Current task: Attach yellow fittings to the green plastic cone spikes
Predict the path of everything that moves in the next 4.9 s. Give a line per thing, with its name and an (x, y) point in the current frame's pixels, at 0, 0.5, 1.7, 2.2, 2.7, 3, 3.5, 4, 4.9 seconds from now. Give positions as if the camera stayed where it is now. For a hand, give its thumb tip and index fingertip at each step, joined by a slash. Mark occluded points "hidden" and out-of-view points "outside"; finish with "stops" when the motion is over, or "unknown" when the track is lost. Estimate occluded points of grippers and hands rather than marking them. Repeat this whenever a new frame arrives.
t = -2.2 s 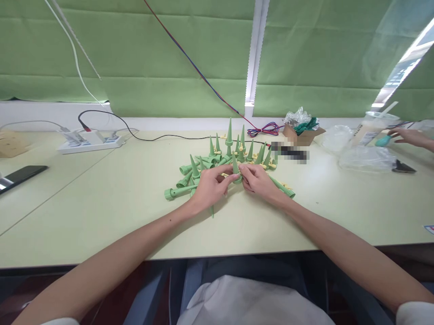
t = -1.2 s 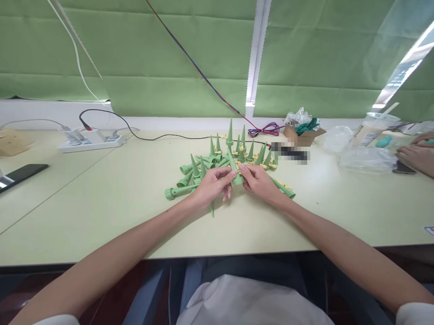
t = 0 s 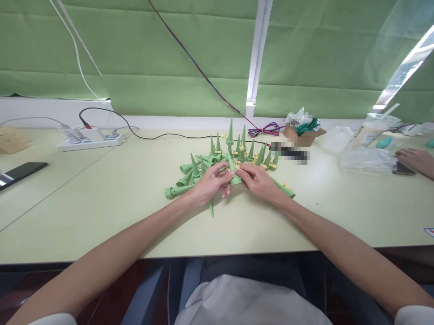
yellow valve fitting: (236, 172) (237, 173) (239, 173) (237, 176) (236, 179) (236, 180) (236, 182) (236, 182) (237, 179)
left hand: (240, 173)/(231, 171) (241, 173)/(234, 174) (244, 173)/(234, 171) (239, 168)/(236, 171) (237, 166)/(234, 182) (237, 166)/(234, 184) (238, 166)/(235, 184) (239, 166)/(236, 184) (238, 163)/(233, 183)
right hand: (237, 170)/(248, 182) (237, 169)/(251, 182) (240, 168)/(251, 181) (234, 173)/(249, 181) (232, 181)/(245, 185) (232, 183)/(244, 186) (233, 184)/(245, 185) (232, 183)/(245, 186) (230, 180)/(246, 187)

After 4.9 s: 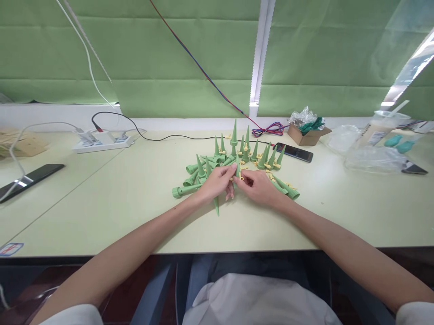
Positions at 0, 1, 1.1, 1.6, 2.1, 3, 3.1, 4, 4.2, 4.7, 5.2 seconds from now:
green plastic cone spike: (238, 173) (236, 190) stops
yellow valve fitting: (241, 178) (243, 190) stops
left hand: (243, 163)/(237, 182) (238, 182)/(238, 186) (238, 182)/(239, 187) (237, 178)/(238, 184) (238, 179)/(239, 183) (240, 181)/(240, 186) (240, 181)/(241, 186) (239, 180)/(239, 188) (240, 181)/(239, 187) (239, 180)/(238, 187) (238, 177)/(237, 181)
right hand: (235, 179)/(251, 186) (252, 165)/(246, 165) (252, 166)/(244, 165) (253, 170)/(239, 163) (250, 172)/(236, 163) (248, 170)/(236, 160) (247, 170)/(236, 159) (247, 168)/(242, 170) (248, 169)/(242, 169) (249, 169)/(242, 170) (242, 168)/(241, 166)

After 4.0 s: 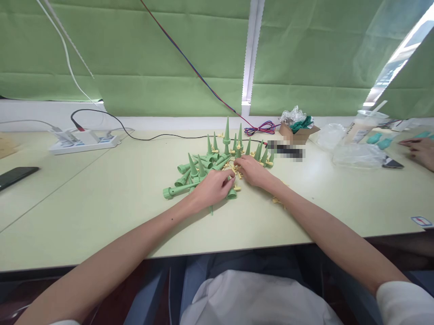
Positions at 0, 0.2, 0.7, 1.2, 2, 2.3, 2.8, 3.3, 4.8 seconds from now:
green plastic cone spike: (231, 190) (231, 190) (231, 190) (231, 190) (231, 190) (231, 190) (231, 188) (231, 189) (224, 173)
yellow valve fitting: (237, 189) (237, 189) (237, 189) (237, 189) (237, 189) (237, 189) (238, 189) (239, 190) (231, 174)
left hand: (232, 179)/(232, 187) (233, 180)/(233, 187) (232, 179)/(232, 186) (231, 176)/(231, 180) (229, 173)/(230, 180) (228, 172)/(230, 179) (243, 188)/(232, 194) (245, 197)/(239, 187) (233, 173)/(232, 165)
right hand: (241, 167)/(235, 169) (241, 168)/(235, 168) (242, 168)/(235, 169) (235, 167)/(234, 165) (231, 167)/(234, 171) (232, 167)/(234, 174) (235, 164)/(239, 172) stops

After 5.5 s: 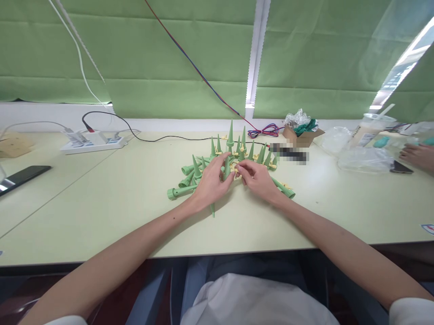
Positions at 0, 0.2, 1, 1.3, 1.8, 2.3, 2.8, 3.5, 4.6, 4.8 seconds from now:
left hand: (234, 172)/(232, 155) (234, 171)/(227, 153) (241, 172)/(238, 175) (244, 172)/(240, 173) (241, 172)/(237, 172) (239, 172)/(235, 173) (236, 172)/(234, 172) stops
right hand: (238, 167)/(236, 172) (238, 167)/(237, 172) (238, 164)/(242, 174) (238, 165)/(241, 172) (238, 164)/(243, 176) (238, 162)/(250, 176) (238, 166)/(242, 176) (237, 166)/(240, 174) (238, 166)/(242, 176) (236, 168)/(238, 174)

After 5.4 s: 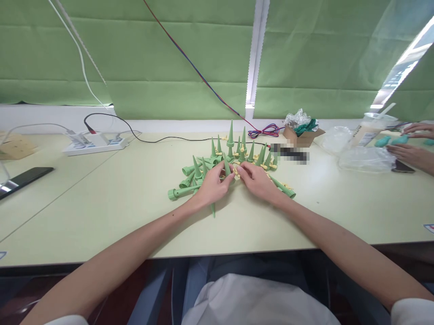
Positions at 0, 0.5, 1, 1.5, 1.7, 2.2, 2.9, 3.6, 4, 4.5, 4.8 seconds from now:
green plastic cone spike: (227, 169) (227, 169) (228, 169) (227, 169) (227, 169) (228, 170) (227, 170) (226, 168) (229, 171) (231, 175) (233, 177)
left hand: (236, 173)/(235, 173) (235, 173)/(234, 174) (235, 174)/(234, 175) (235, 172)/(233, 173) (235, 173)/(234, 174) (236, 174)/(235, 175) (237, 173)/(234, 175) (238, 173)/(232, 174) (236, 175)/(232, 178) (236, 177)/(231, 182) (236, 178)/(236, 182)

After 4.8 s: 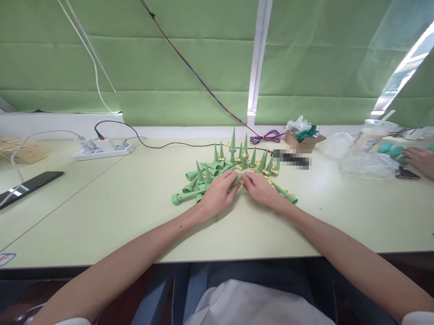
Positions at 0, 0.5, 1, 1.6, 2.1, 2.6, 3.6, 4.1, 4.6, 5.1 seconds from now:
green plastic cone spike: (235, 181) (238, 182) (237, 183) (235, 182) (235, 181) (236, 184) (257, 154) (265, 146) (263, 155) (264, 156)
yellow valve fitting: (241, 184) (243, 185) (242, 185) (241, 185) (242, 184) (248, 176) (261, 158) (269, 149) hidden hidden
left hand: (239, 183)/(239, 187) (239, 185)/(244, 184) (238, 186)/(240, 188) (241, 186)/(238, 189) (242, 187)/(231, 189) (246, 189)/(239, 190) (246, 195)/(241, 194) (245, 195)/(242, 200) (246, 197)/(243, 201) (247, 198)/(244, 203)
right hand: (241, 175)/(248, 186) (241, 176)/(248, 187) (241, 177)/(250, 188) (239, 174)/(248, 188) (243, 167)/(248, 182) (235, 177)/(244, 182) (258, 138)/(267, 149) (269, 132)/(275, 141) (264, 141)/(271, 149) (265, 146)/(267, 149)

